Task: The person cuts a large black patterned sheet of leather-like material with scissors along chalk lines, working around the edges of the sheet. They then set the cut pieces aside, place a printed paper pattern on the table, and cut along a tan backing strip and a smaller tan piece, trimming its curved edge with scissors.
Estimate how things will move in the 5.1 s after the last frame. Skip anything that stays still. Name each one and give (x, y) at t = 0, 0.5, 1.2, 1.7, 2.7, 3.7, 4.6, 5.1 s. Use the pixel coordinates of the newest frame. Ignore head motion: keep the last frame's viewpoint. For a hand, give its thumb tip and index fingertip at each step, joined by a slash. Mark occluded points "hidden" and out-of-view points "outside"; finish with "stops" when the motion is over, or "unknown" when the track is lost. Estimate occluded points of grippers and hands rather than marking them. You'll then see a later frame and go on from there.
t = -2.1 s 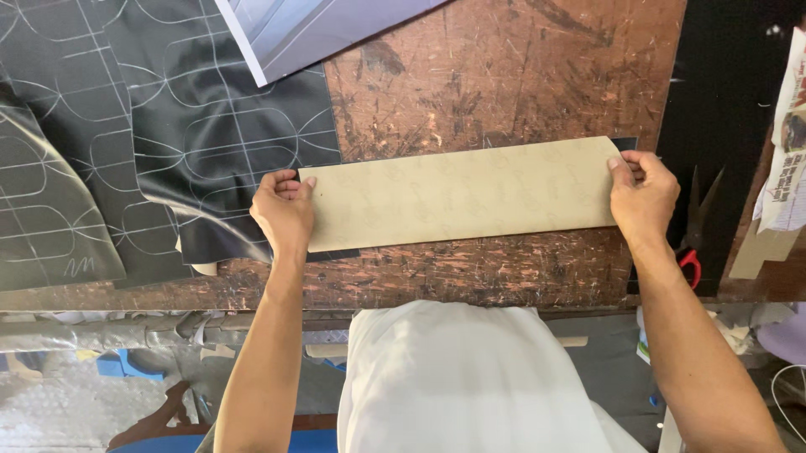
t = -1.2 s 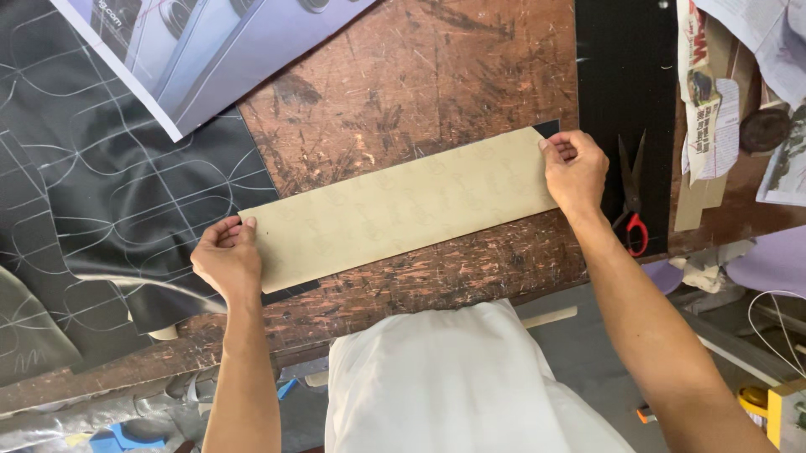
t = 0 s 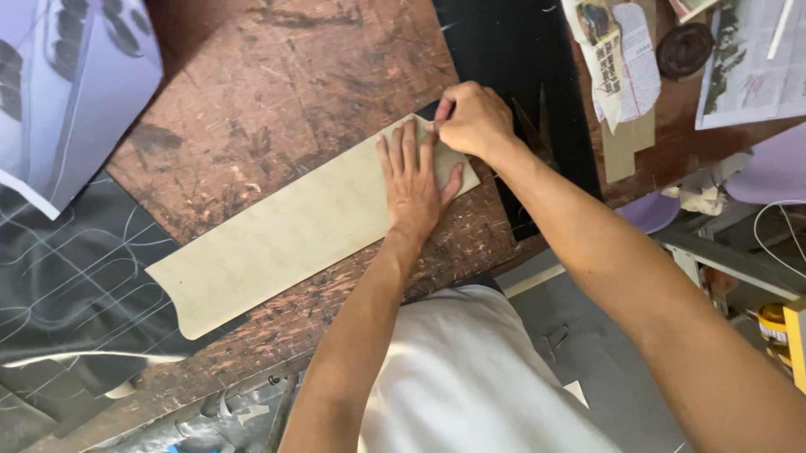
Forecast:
red and black handled scissors: (543, 141) (543, 141) (537, 186) (502, 226) (503, 220) (500, 202) (499, 184) (495, 173)
left hand: (469, 156)/(430, 112) (460, 163)/(433, 132) (456, 168)/(439, 140) (459, 168)/(445, 141) (460, 173)/(449, 144) (462, 171)/(443, 143) (465, 171)/(428, 133) (464, 172)/(424, 132)
right hand: (421, 120)/(427, 117) (496, 147)/(508, 137) (544, 239)/(552, 191) (516, 278)/(507, 259) (493, 264)/(501, 244) (502, 253)/(508, 233) (507, 232)/(511, 212) (508, 221)/(511, 200)

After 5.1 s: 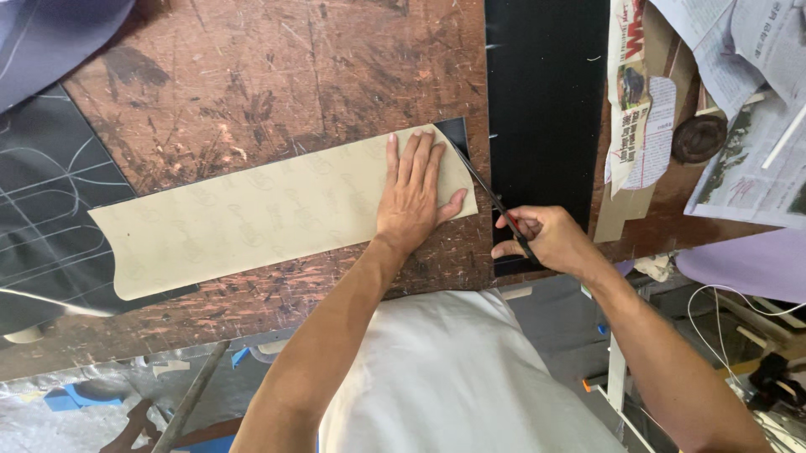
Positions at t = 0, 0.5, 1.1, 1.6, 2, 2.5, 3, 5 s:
red and black handled scissors: (495, 201) (492, 193) (491, 184) (491, 179) (526, 182) (586, 168) (553, 181) (553, 181)
black chalk-marked leather sheet with tan backing: (287, 211) (287, 211) (287, 211) (287, 211) (287, 211) (287, 211) (287, 211) (445, 308)
left hand: (465, 192)/(437, 140) (464, 192)/(434, 140) (464, 192)/(433, 140) (463, 193)/(433, 143) (471, 173)/(448, 114) (500, 314)/(514, 300) (88, 99)/outside (273, 320)/(271, 291)
right hand: (494, 253)/(501, 231) (495, 246)/(503, 224) (494, 237)/(502, 215) (496, 233)/(504, 209) (526, 237)/(527, 214) (548, 194)/(583, 177) (496, 200)/(520, 164) unknown

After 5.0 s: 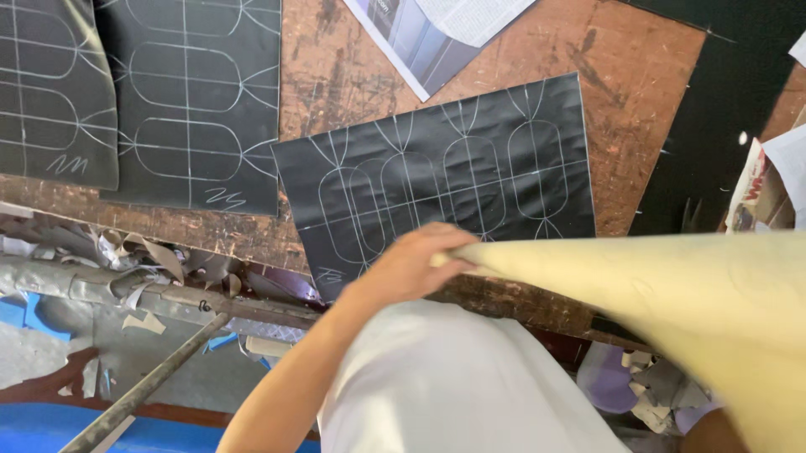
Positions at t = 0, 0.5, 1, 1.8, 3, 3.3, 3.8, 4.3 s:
black chalk-marked leather sheet with tan backing: (667, 296) (440, 182) (448, 185) (468, 209) (452, 202) stops
left hand: (467, 272)/(478, 249) (313, 200)/(303, 192) (331, 199)/(306, 174) (332, 194)/(326, 179) (318, 171)/(311, 163) stops

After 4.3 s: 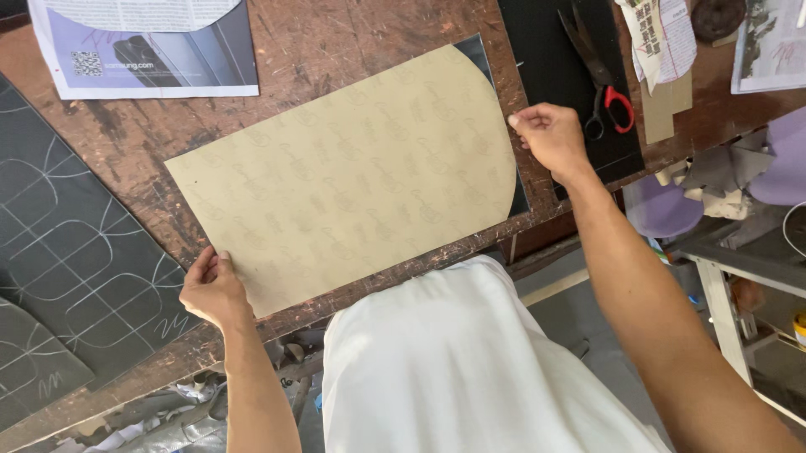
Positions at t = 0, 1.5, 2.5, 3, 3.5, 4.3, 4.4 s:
red and black handled scissors: (601, 76) (601, 76) (602, 83) (593, 126) (496, 303) (482, 281) (483, 280)
left hand: (223, 253)/(212, 247) (252, 253)/(217, 234) (497, 166)/(511, 127) (507, 188)/(518, 147) (501, 192)/(505, 148) (506, 202)/(498, 142) (506, 202)/(498, 143)
right hand: (502, 114)/(506, 113) (520, 142)/(528, 112) (585, 126)/(613, 84) (595, 171)/(616, 118) (486, 354)/(484, 336) (450, 314)/(463, 306) (450, 314)/(463, 305)

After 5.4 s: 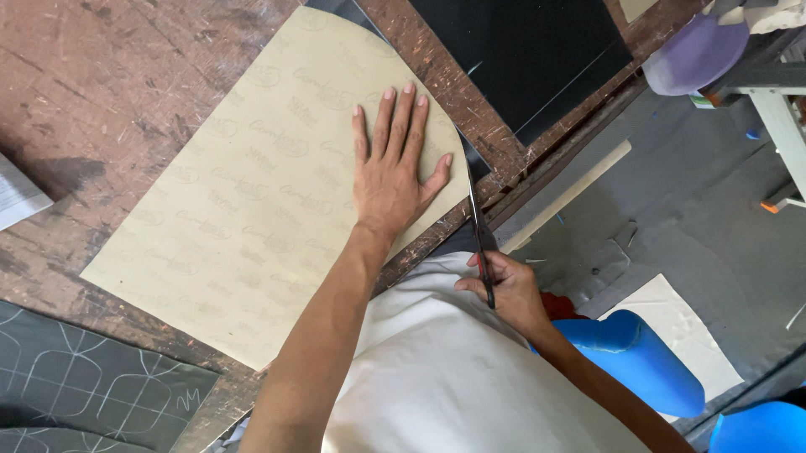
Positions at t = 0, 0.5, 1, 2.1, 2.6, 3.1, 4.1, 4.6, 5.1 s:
red and black handled scissors: (480, 234) (480, 227) (481, 217) (491, 200) (495, 193) (500, 187) (547, 59) (517, 45) (514, 43)
black chalk-marked leather sheet with tan backing: (283, 194) (283, 194) (283, 194) (283, 194) (283, 194) (283, 194) (274, 203) (245, 215) (10, 245)
left hand: (450, 156)/(421, 96) (451, 157)/(423, 96) (443, 160)/(450, 129) (444, 160)/(447, 125) (444, 160)/(445, 122) (443, 160)/(443, 121) (440, 223)/(429, 193) (330, 190)/(332, 182) (312, 232)/(257, 171)
right hand: (459, 285)/(470, 269) (460, 283)/(472, 269) (464, 271)/(473, 255) (482, 253)/(490, 237) (490, 247)/(497, 227) (498, 240)/(503, 220) (528, 134)/(565, 80) (507, 135)/(517, 76) (470, 176)/(427, 145)

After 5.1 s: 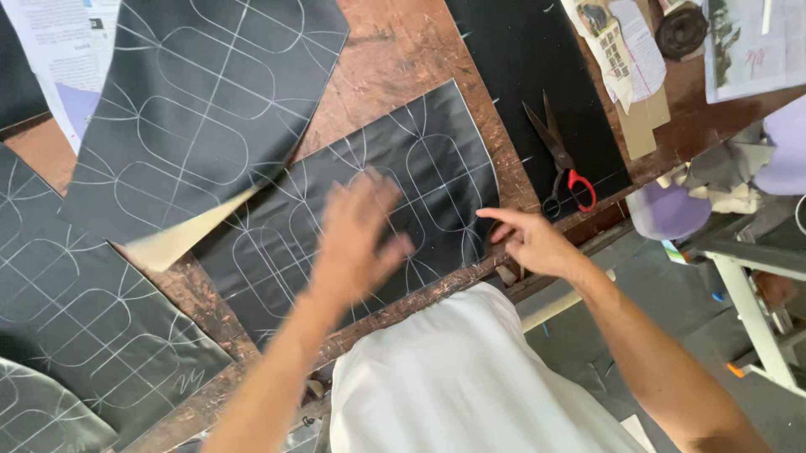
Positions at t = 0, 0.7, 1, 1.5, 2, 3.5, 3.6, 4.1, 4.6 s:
black chalk-marked leather sheet with tan backing: (353, 214) (365, 257) (359, 246) (382, 282) (378, 278) (385, 274) (382, 274) (385, 270) (379, 279)
left hand: (397, 240)/(384, 184) (283, 357)/(279, 354) (242, 313)/(236, 315) (275, 347)/(268, 353) (257, 324)/(245, 325) (249, 321)/(246, 324) (249, 322)/(246, 324) (355, 268)/(354, 256) (486, 226)/(490, 200)
right hand: (507, 242)/(480, 211) (518, 209)/(521, 196) (475, 163)/(479, 154) (495, 199)/(498, 196) (486, 177)/(491, 174) (482, 182)/(490, 179) (481, 182)/(489, 179) (474, 182)/(486, 179) (469, 178)/(482, 176)

